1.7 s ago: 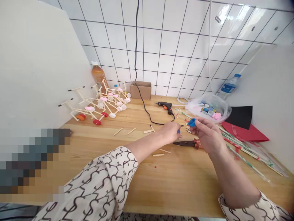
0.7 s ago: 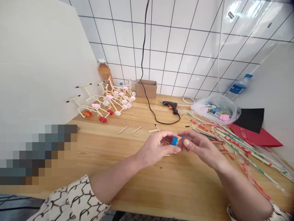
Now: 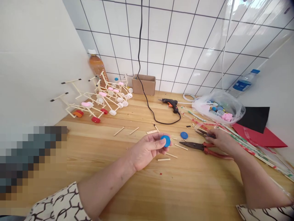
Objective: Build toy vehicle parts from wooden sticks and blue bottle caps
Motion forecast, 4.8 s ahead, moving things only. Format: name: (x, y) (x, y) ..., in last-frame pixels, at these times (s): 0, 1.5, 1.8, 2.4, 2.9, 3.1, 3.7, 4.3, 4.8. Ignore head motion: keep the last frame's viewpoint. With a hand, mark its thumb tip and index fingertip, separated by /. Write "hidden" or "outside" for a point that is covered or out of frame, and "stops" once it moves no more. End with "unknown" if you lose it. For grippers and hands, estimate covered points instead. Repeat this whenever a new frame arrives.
bright blue bottle cap: (165, 141) (167, 142) (169, 143) (169, 146) (170, 145) (170, 145) (170, 147) (169, 146) (169, 149)
gray metal thread snips: (205, 133) (181, 152) (185, 155) (181, 154) (182, 152) (182, 151) (182, 153) (181, 155) (180, 156)
left hand: (169, 141)/(170, 138) (167, 139)/(173, 136) (169, 142)/(173, 139) (171, 146)/(173, 141) (171, 145)/(174, 141) (170, 144)/(174, 141) (171, 146)/(174, 142) (174, 150)/(172, 145) (175, 156)/(171, 148)
right hand: (206, 137)/(208, 139) (182, 156)/(177, 162) (180, 158)/(177, 165) (183, 158)/(181, 165) (184, 156)/(179, 156) (185, 156)/(180, 154) (184, 157)/(179, 153) (185, 158)/(182, 159) (183, 160)/(182, 165)

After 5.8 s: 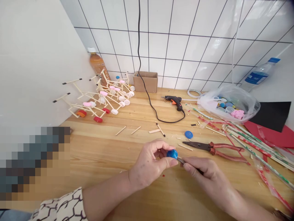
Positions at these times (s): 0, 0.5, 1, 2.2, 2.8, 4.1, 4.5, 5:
bright blue bottle cap: (172, 154) (173, 156) (173, 156) (176, 160) (173, 154) (176, 156) (174, 156) (169, 141)
gray metal thread snips: (187, 164) (184, 164) (182, 162) (191, 177) (181, 162) (183, 164) (183, 164) (189, 149)
left hand: (180, 162)/(175, 154) (180, 164)/(177, 155) (180, 163)/(175, 157) (180, 168)/(182, 161) (180, 160)/(175, 158) (180, 160)/(178, 158) (179, 161)/(177, 157) (169, 137)/(171, 141)
right hand: (184, 164)/(186, 179) (182, 165)/(185, 182) (184, 166)/(183, 177) (183, 165)/(183, 184) (182, 165)/(179, 173) (181, 166)/(182, 178) (181, 165)/(181, 178) (191, 154)/(186, 162)

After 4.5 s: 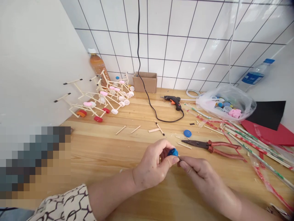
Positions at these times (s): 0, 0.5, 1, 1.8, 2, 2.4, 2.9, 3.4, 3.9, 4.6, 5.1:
bright blue bottle cap: (173, 153) (168, 139) (168, 140) (161, 146) (160, 146) (168, 147) (167, 146) (170, 149) (169, 148) (168, 149) (161, 140)
flat darker blue cap with hole: (187, 133) (187, 133) (187, 133) (188, 130) (186, 133) (180, 142) (179, 148) (176, 150) (175, 149) (171, 149) (178, 144)
gray metal thread snips: (181, 161) (187, 147) (205, 132) (191, 126) (192, 128) (190, 139) (188, 148) (185, 154) (186, 152) (185, 152) (194, 143)
left hand: (178, 157)/(176, 155) (168, 134)/(170, 139) (170, 135)/(171, 140) (169, 150)/(166, 147) (167, 151)/(164, 147) (171, 143)/(174, 144) (171, 142)/(172, 143) (176, 150)/(175, 148) (174, 147)/(172, 146) (175, 149)/(170, 147) (166, 147)/(165, 142)
right hand: (180, 162)/(180, 174) (189, 151)/(184, 159) (194, 136)/(192, 133) (187, 132)/(191, 134) (184, 135)/(187, 135) (180, 146)/(179, 142) (178, 152)/(175, 148) (173, 155)/(171, 147) (175, 153)/(173, 146) (172, 154)/(174, 146) (182, 144)/(180, 137)

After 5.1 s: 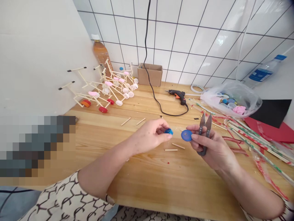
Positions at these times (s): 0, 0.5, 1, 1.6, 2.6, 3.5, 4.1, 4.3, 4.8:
bright blue bottle cap: (169, 131) (159, 140) hidden hidden (158, 144) (157, 144) (157, 143) (159, 143) (166, 142)
flat darker blue cap with hole: (187, 135) (181, 140) (180, 141) (173, 134) (170, 132) (172, 136) (174, 137) (171, 140) (171, 142)
gray metal thread snips: (204, 134) (197, 139) (196, 141) (193, 142) (203, 120) (209, 123) stops
left hand: (173, 138)/(172, 134) (173, 148)/(170, 138) (185, 150)/(181, 139) (179, 144)/(175, 131) (173, 138)/(173, 129) (170, 143)/(178, 139) (156, 151)/(157, 141) (158, 147)/(160, 142) (164, 147)/(170, 142)
right hand: (190, 136)/(187, 130) (186, 140)/(183, 134) (186, 141)/(184, 136) (194, 140)/(184, 142) (201, 121)/(202, 123) (170, 140)/(168, 140) (173, 142)/(171, 135) (172, 145)/(168, 137) (172, 148)/(170, 140)

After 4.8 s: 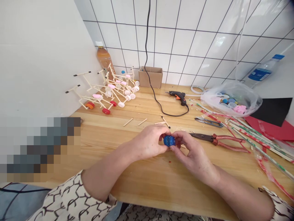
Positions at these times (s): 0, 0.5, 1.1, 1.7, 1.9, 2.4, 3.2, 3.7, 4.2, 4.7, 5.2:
bright blue bottle cap: (167, 141) (168, 143) (173, 137) (177, 136) (177, 136) (178, 136) (177, 136) (178, 139) (179, 138) (177, 138) (177, 143)
flat darker blue cap with hole: (172, 141) (171, 143) (177, 137) (180, 136) (180, 137) (181, 136) (180, 137) (180, 139) (181, 139) (180, 139) (180, 143)
left hand: (166, 145)/(172, 141) (165, 147)/(170, 143) (179, 144)/(177, 137) (180, 142)/(183, 131) (180, 143)/(182, 132) (180, 142)/(184, 132) (178, 136)/(182, 133) (179, 137)/(183, 137) (180, 134)/(182, 136) (185, 148)/(184, 135) (185, 149)/(184, 143)
right hand: (173, 146)/(171, 138) (172, 147)/(169, 141) (177, 139)/(175, 137) (182, 137)/(179, 135) (182, 136)/(179, 135) (184, 136)/(179, 136) (180, 139)/(179, 143) (178, 140)/(179, 134) (180, 137)/(173, 137) (180, 138)/(175, 141) (179, 141)/(176, 146)

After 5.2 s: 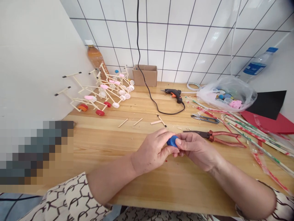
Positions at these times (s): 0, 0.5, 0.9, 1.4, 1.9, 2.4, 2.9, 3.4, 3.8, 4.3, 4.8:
bright blue bottle cap: (171, 142) (170, 139) (171, 139) (173, 149) (174, 149) (170, 145) (172, 143) (173, 146) stops
flat darker blue cap with hole: (175, 141) (173, 139) (173, 138) (176, 149) (177, 148) (173, 144) stops
left hand: (180, 148)/(180, 142) (177, 145)/(175, 136) (177, 145)/(178, 136) (176, 158)/(182, 148) (179, 157)/(182, 148) (172, 146)/(175, 142) (172, 145)/(173, 138) (176, 150)/(170, 144) (177, 146)/(171, 142) (179, 146)/(172, 144) (181, 148)/(174, 145)
right hand: (174, 140)/(171, 145) (172, 137)/(171, 144) (174, 138)/(172, 144) (173, 146)/(172, 154) (174, 146)/(173, 152) (178, 140)/(174, 147) (169, 155)/(173, 141) (173, 152)/(171, 143) (176, 147)/(173, 143) (176, 140)/(177, 141) (176, 140)/(179, 140)

